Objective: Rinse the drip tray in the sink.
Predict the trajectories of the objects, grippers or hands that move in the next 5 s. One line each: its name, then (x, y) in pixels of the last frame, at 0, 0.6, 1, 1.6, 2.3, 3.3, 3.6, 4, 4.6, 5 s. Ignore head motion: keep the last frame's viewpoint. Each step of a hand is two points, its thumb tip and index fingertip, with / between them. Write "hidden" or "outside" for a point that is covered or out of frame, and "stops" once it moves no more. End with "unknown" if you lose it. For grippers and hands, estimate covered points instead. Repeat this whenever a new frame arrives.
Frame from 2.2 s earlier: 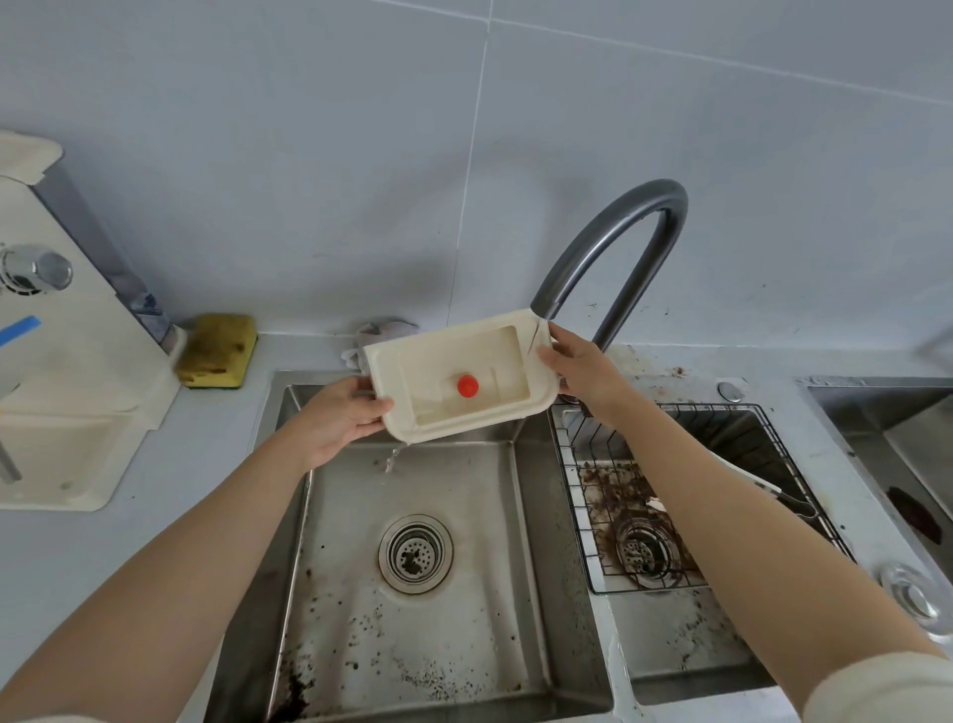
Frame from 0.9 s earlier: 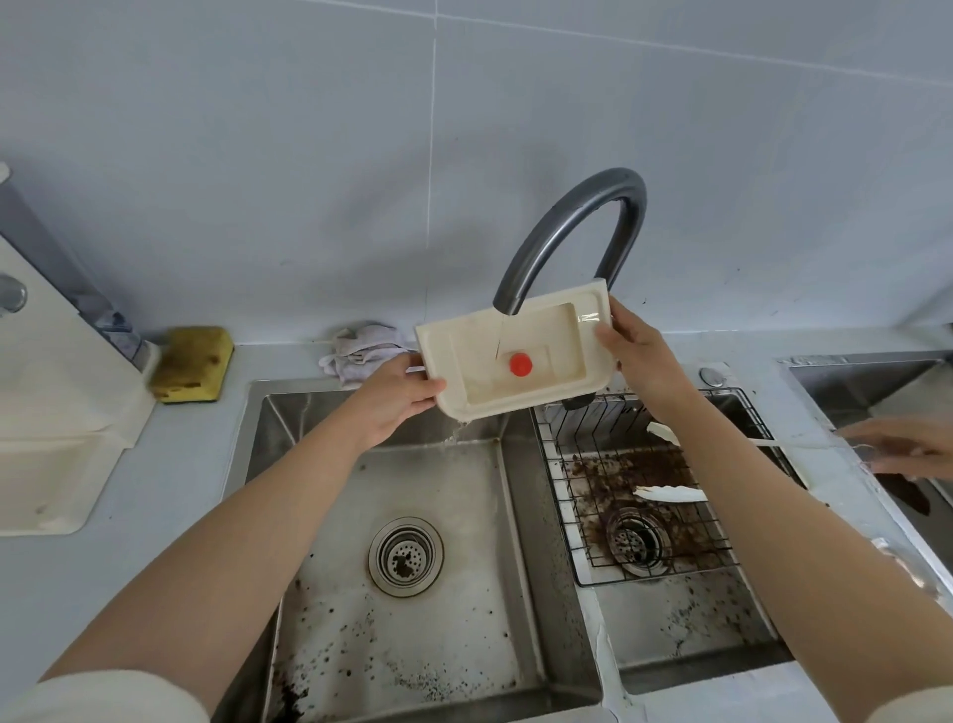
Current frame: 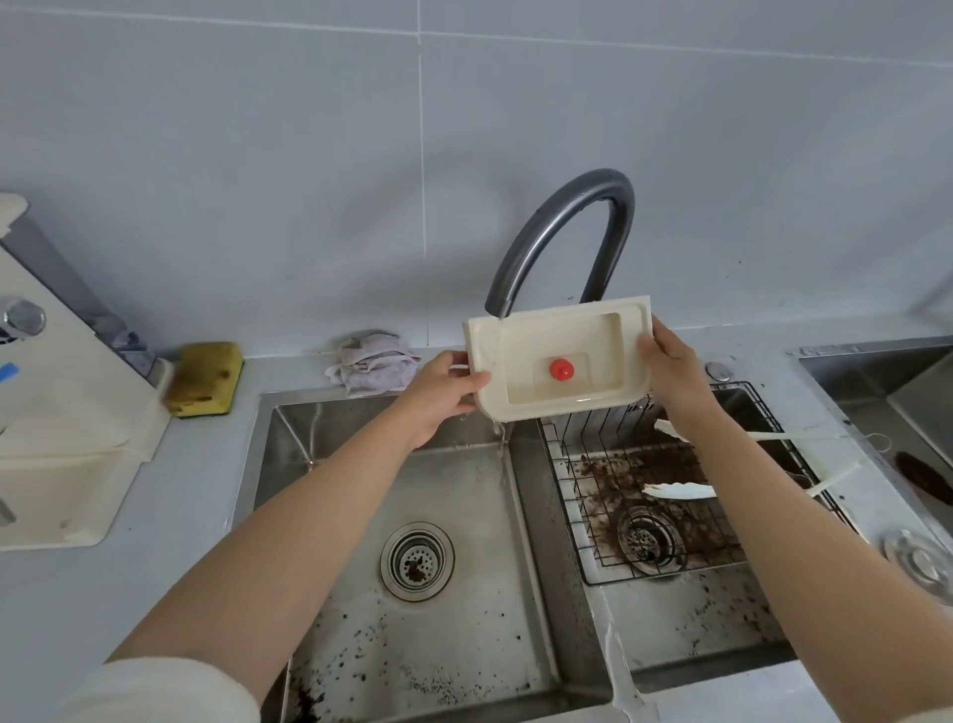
cream drip tray with red float: (561, 359) (543, 340) (511, 338) (452, 326) (404, 377) (475, 444) (519, 438) (538, 415) (517, 438) (497, 432)
dark faucet lever handle: (584, 395) (584, 395) (584, 395) (584, 395) (584, 395) (584, 395) (584, 395) (584, 395) (584, 395) (600, 383)
left hand: (490, 376)/(479, 361) (472, 332)/(471, 336) (439, 323)/(438, 330) (379, 328)/(381, 331) (324, 380)/(335, 386) (407, 455)/(411, 457) (448, 447)/(454, 452) (466, 419)/(473, 425) (446, 439)/(454, 443) (426, 436)/(433, 440)
right hand: (644, 334)/(623, 310) (628, 318)/(616, 302) (595, 325)/(582, 308) (531, 298)/(518, 281) (483, 342)/(472, 334) (550, 416)/(543, 401) (594, 409)/(587, 398) (619, 391)/(609, 376) (617, 379)/(605, 394) (621, 353)/(596, 387)

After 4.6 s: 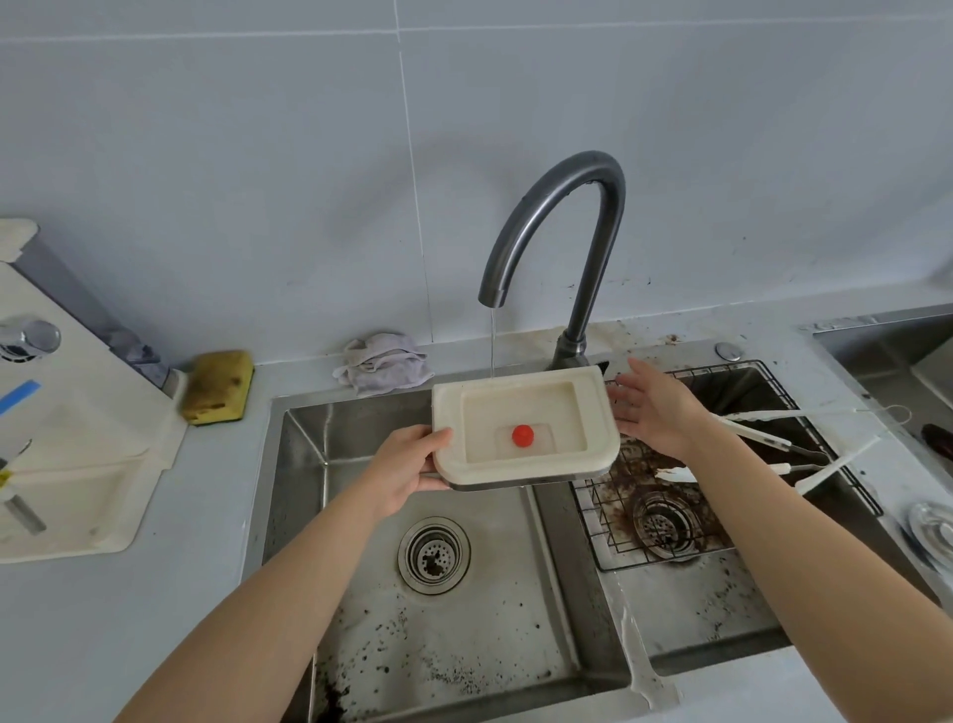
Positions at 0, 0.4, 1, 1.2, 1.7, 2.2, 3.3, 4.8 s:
cream drip tray with red float: (523, 428) (503, 423) (504, 422) (504, 421) (486, 443) (435, 477) (427, 466) (408, 479)
left hand: (452, 432)/(460, 436) (432, 430)/(439, 434) (434, 435)/(444, 438) (434, 434)/(442, 438) (411, 457)/(419, 458) (357, 487)/(358, 483) (369, 419)/(341, 457) (330, 439)/(329, 490)
right hand: (620, 363)/(610, 379) (623, 337)/(601, 373) (620, 325)/(601, 366) (616, 319)/(599, 358) (535, 420)/(530, 392) (492, 534)/(474, 439) (475, 447)/(471, 485) (455, 437)/(471, 488)

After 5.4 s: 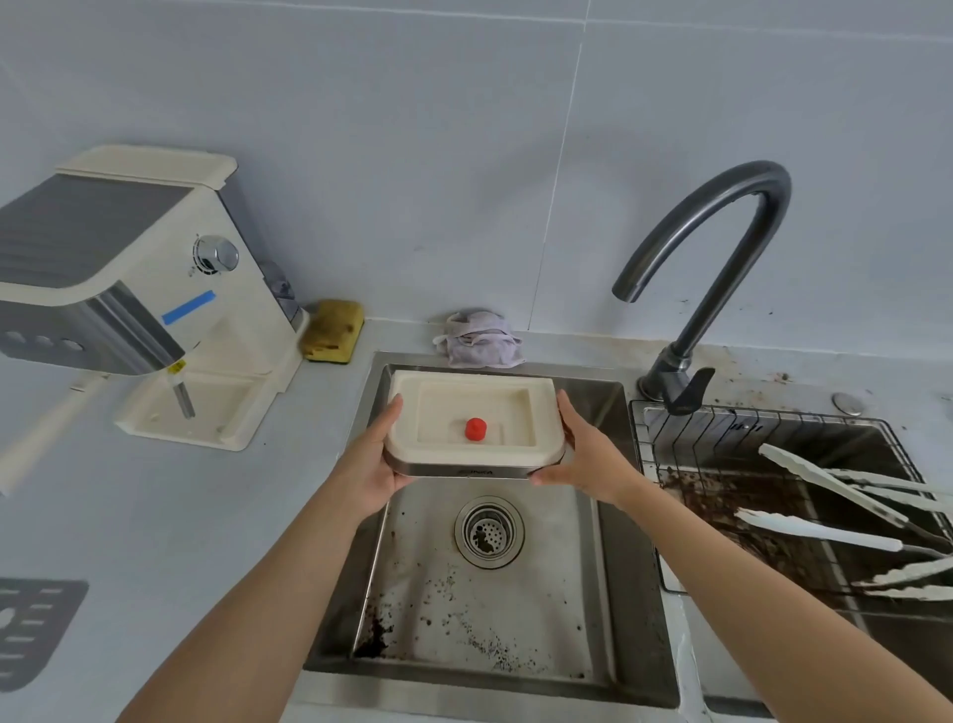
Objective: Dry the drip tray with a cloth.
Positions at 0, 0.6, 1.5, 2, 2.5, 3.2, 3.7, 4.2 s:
cream drip tray with red float: (475, 423) (415, 391) (391, 414) (413, 410) (449, 401) (446, 409) (461, 402) (444, 394)
pale lilac cloth: (479, 340) (479, 340) (470, 343) (474, 338) (427, 393) (427, 425) (415, 385) (403, 431)
left hand: (407, 400)/(421, 406) (349, 385)/(371, 381) (302, 404)/(341, 402) (330, 399)/(364, 401) (363, 385)/(396, 389) (362, 384)/(396, 394) (386, 381)/(410, 388) (352, 390)/(415, 391)
right hand: (529, 482)/(555, 389) (494, 405)/(505, 331) (462, 352)/(464, 326) (467, 316)/(468, 328) (426, 371)/(425, 378) (418, 404)/(454, 418) (409, 367)/(409, 368) (394, 423)/(403, 429)

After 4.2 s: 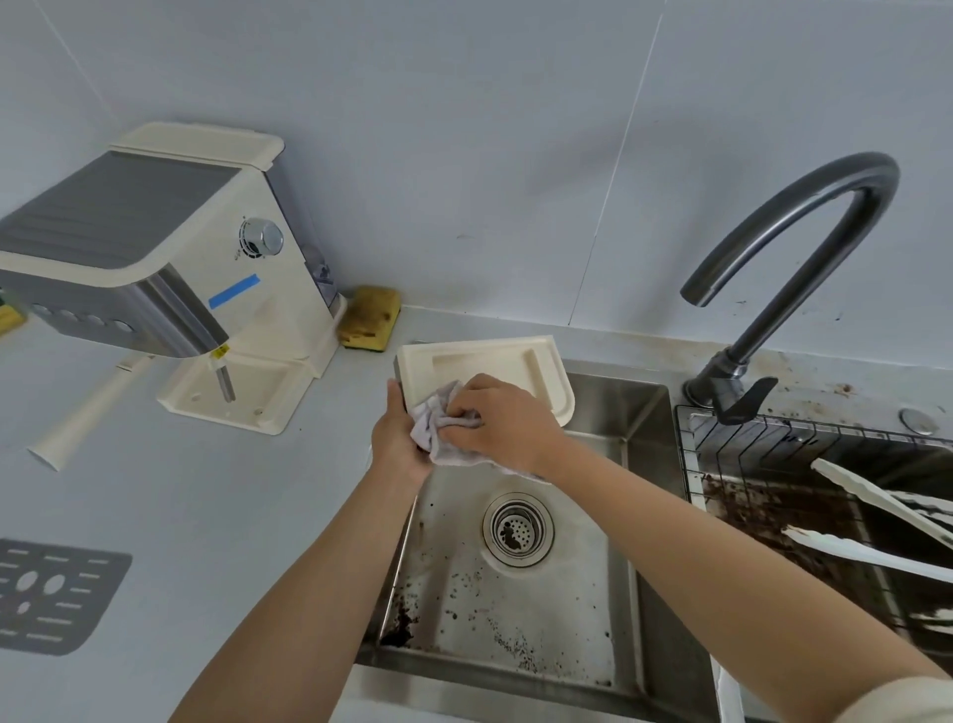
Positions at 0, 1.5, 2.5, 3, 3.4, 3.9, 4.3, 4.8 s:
cream drip tray with red float: (485, 391) (503, 408) (484, 389) (473, 375) (471, 378) (468, 382) (460, 404) (476, 420)
pale lilac cloth: (444, 428) (534, 396) (551, 390) (492, 386) (480, 382) (551, 363) (566, 389) (576, 379)
left hand: (392, 381)/(456, 386) (415, 378)/(439, 390) (399, 366)/(421, 376) (411, 375)/(444, 368) unknown
right hand: (437, 420)/(444, 427) (538, 381)/(558, 398) (541, 383)/(552, 390) (491, 371)/(503, 365) (474, 389)/(503, 375) (548, 364)/(574, 353) (576, 370)/(572, 383) (579, 339)/(582, 362)

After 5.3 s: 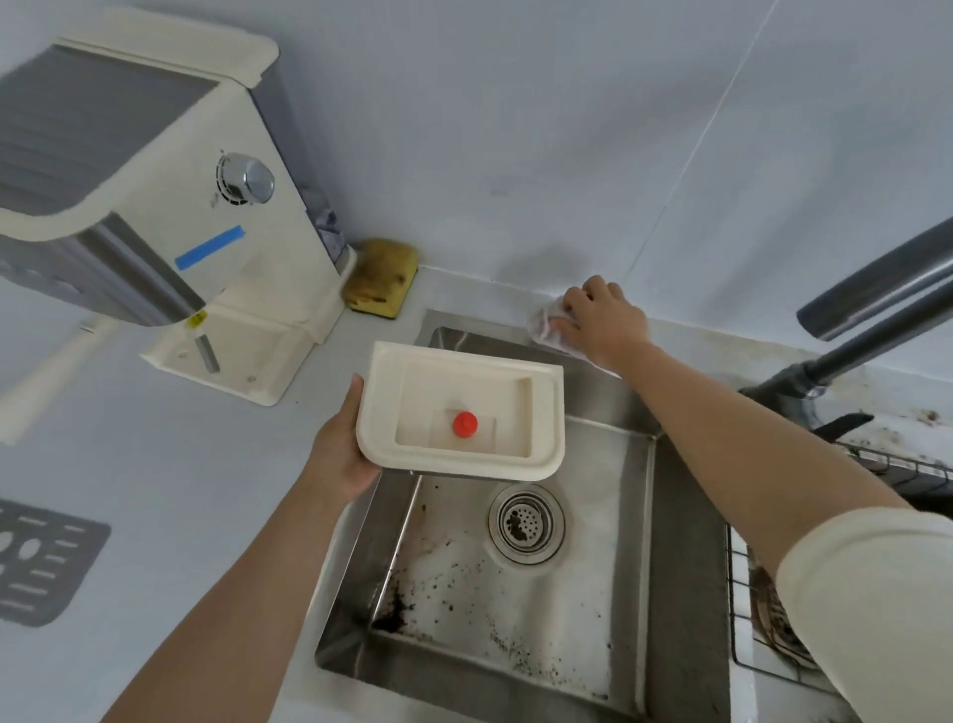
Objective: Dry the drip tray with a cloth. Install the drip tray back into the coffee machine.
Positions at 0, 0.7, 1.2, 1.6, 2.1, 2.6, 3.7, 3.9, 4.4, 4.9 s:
cream drip tray with red float: (463, 413) (462, 406) (477, 455) (471, 555) (301, 583) (190, 555) (187, 592) stops
slotted metal drip grate: (27, 562) (27, 562) (27, 562) (27, 562) (27, 562) (27, 562) (50, 549) (67, 540) (78, 537) (78, 540)
left hand: (361, 378)/(404, 381) (358, 376)/(399, 383) (354, 410)/(403, 413) (336, 506)/(368, 501) (188, 541)/(218, 532) (110, 508)/(137, 523) outside outside outside outside
right hand: (558, 312)/(573, 298) (562, 317)/(571, 281) (511, 537)/(568, 373) (526, 638)/(549, 506) (347, 679)/(383, 516) (202, 643)/(304, 513) outside/(23, 537) outside/(64, 546) outside/(91, 551) (9, 562)/(113, 549)

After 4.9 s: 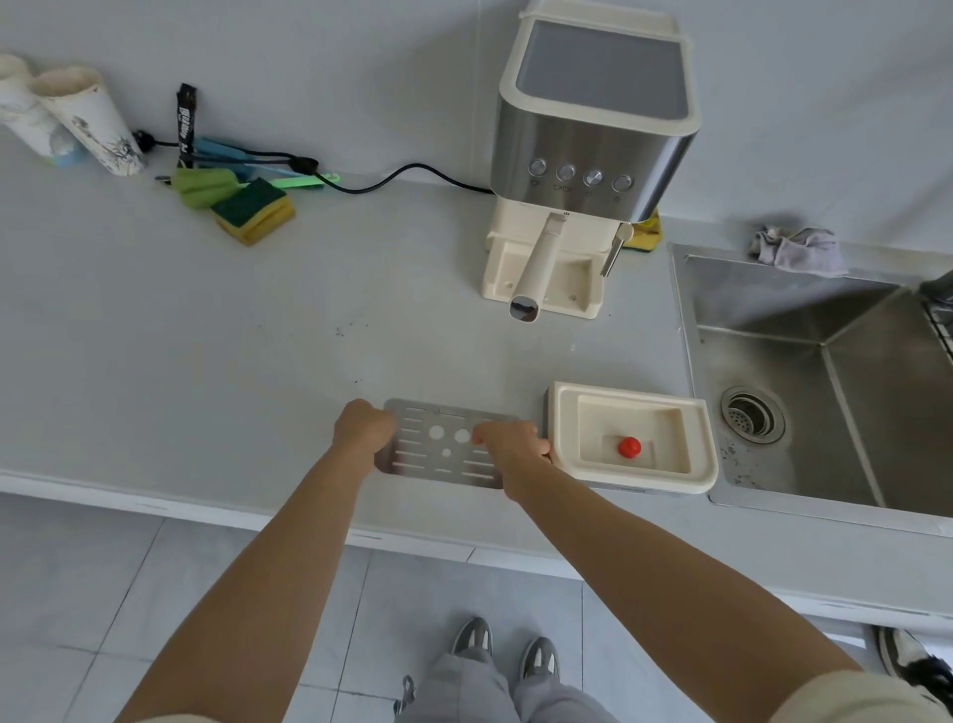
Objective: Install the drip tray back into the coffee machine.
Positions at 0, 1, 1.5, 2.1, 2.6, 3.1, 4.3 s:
cream drip tray with red float: (630, 438) (630, 438) (630, 438) (630, 438) (630, 440) (632, 439) (547, 315)
slotted metal drip grate: (448, 444) (561, 428) (618, 433) (615, 434) (615, 432) (615, 431) (541, 317)
left hand: (383, 427)/(384, 431) (514, 412)/(492, 408) (580, 425)/(559, 422) (577, 425)/(559, 408) (585, 441)/(549, 405) (598, 488)/(556, 392) (509, 353)/(482, 283)
right hand: (478, 435)/(521, 432) (601, 426)/(637, 413) (666, 435)/(700, 416) (663, 432)/(702, 414) (659, 451)/(697, 412) (657, 498)/(696, 412) (563, 360)/(596, 297)

